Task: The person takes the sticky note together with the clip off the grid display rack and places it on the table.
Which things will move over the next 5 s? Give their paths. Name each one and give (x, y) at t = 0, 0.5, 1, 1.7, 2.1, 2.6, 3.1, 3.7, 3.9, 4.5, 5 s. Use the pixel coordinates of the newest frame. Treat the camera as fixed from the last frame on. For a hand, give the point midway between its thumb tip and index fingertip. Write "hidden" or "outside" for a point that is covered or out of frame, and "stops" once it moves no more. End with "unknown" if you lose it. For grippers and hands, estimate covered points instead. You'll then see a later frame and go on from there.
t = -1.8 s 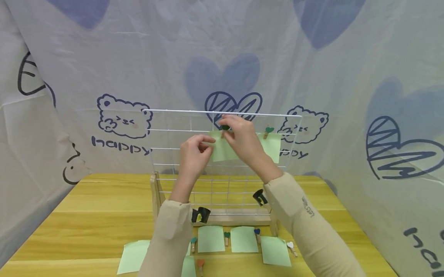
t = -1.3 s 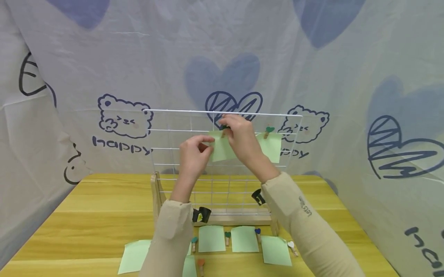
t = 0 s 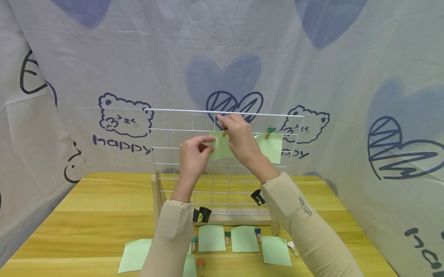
light green sticky note: (223, 147) (223, 147) (224, 149) (221, 153) (221, 158) (220, 167) (218, 175) (218, 181) (218, 185) (216, 195) (218, 203)
dark green heart clip: (225, 132) (225, 130) (227, 127) (233, 132) (236, 138) (240, 152) (241, 161) (244, 169) (245, 173) (247, 188) (251, 201)
left hand: (213, 142) (213, 143) (212, 147) (207, 152) (207, 157) (206, 165) (204, 172) (204, 179) (204, 182) (202, 192) (203, 197)
right hand: (223, 123) (223, 122) (227, 125) (232, 129) (234, 137) (236, 150) (236, 160) (239, 169) (240, 172) (241, 186) (244, 197)

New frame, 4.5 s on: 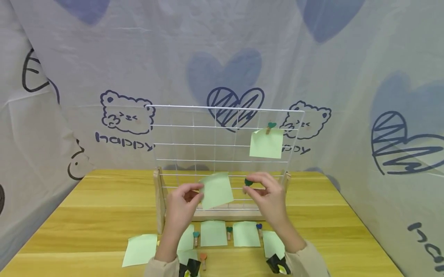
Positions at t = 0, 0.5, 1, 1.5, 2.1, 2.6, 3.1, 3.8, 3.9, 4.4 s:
light green sticky note: (217, 191) (219, 198) (218, 206) (216, 214) (215, 228) (216, 238) (219, 246) (223, 255) (223, 257) (224, 260)
dark green heart clip: (248, 184) (252, 196) (256, 206) (260, 216) (258, 234) (257, 245) (255, 251) (249, 257) (248, 260) (246, 262)
left hand: (203, 187) (204, 193) (203, 201) (202, 208) (203, 219) (206, 226) (210, 234) (213, 241) (213, 242) (213, 245)
right hand: (242, 182) (245, 193) (250, 202) (253, 211) (251, 227) (251, 236) (250, 242) (246, 248) (244, 250) (243, 252)

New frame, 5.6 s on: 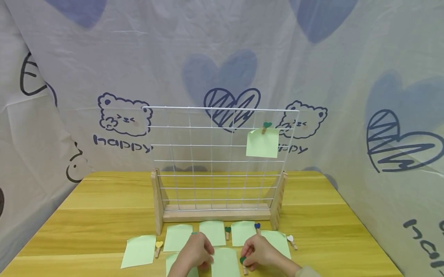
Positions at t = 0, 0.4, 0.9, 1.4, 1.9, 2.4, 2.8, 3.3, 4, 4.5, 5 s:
left hand: (213, 252) (211, 250) (213, 249) (217, 240) (220, 233) (226, 228) (230, 222) (235, 212) (238, 199) (241, 190) (245, 179)
right hand: (240, 255) (242, 254) (241, 254) (242, 247) (244, 237) (247, 229) (249, 217) (250, 207) (252, 193) (259, 179) (265, 164)

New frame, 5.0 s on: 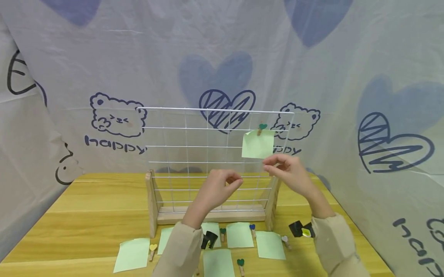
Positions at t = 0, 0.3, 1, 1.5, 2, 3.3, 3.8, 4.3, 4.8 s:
teal heart clip: (262, 129) (262, 129) (262, 129) (262, 129) (262, 129) (262, 129) (261, 129) (261, 126) (270, 121)
left hand: (241, 180) (244, 174) (247, 160) (247, 152) (243, 147) stops
right hand: (260, 165) (264, 155) (273, 135) (268, 129) (259, 126) (258, 125) (259, 127) (261, 122) (269, 118)

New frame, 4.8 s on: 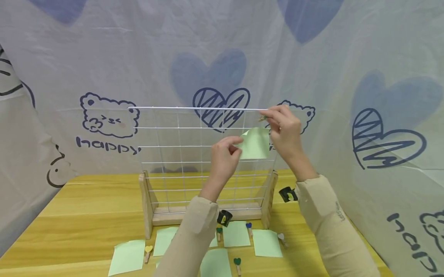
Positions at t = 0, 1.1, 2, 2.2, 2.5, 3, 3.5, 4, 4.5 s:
light green sticky note: (254, 144) (253, 151) (254, 166) (255, 168) (254, 173) (254, 182) (255, 191) (254, 197) (256, 210)
teal heart clip: (264, 119) (274, 135) (280, 150) (280, 155) (280, 162) (281, 171) (282, 184) (282, 195) (285, 208)
left hand: (238, 145) (238, 152) (238, 165) (238, 168) (238, 172) (238, 179) (238, 187) (238, 192) (242, 203)
right hand: (262, 116) (272, 133) (278, 151) (278, 154) (279, 160) (279, 170) (279, 183) (278, 193) (281, 205)

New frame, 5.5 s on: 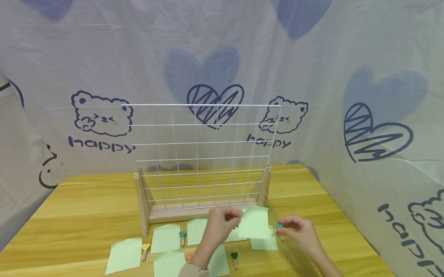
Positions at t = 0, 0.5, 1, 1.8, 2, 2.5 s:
light green sticky note: (254, 222) (255, 231) (255, 240) (254, 256) (254, 258) (257, 262)
teal heart clip: (277, 228) (282, 238) (284, 249) (284, 262) stops
left hand: (238, 213) (240, 221) (242, 227) (241, 240) (242, 243) (244, 249)
right hand: (273, 222) (278, 231) (279, 242) (279, 253) stops

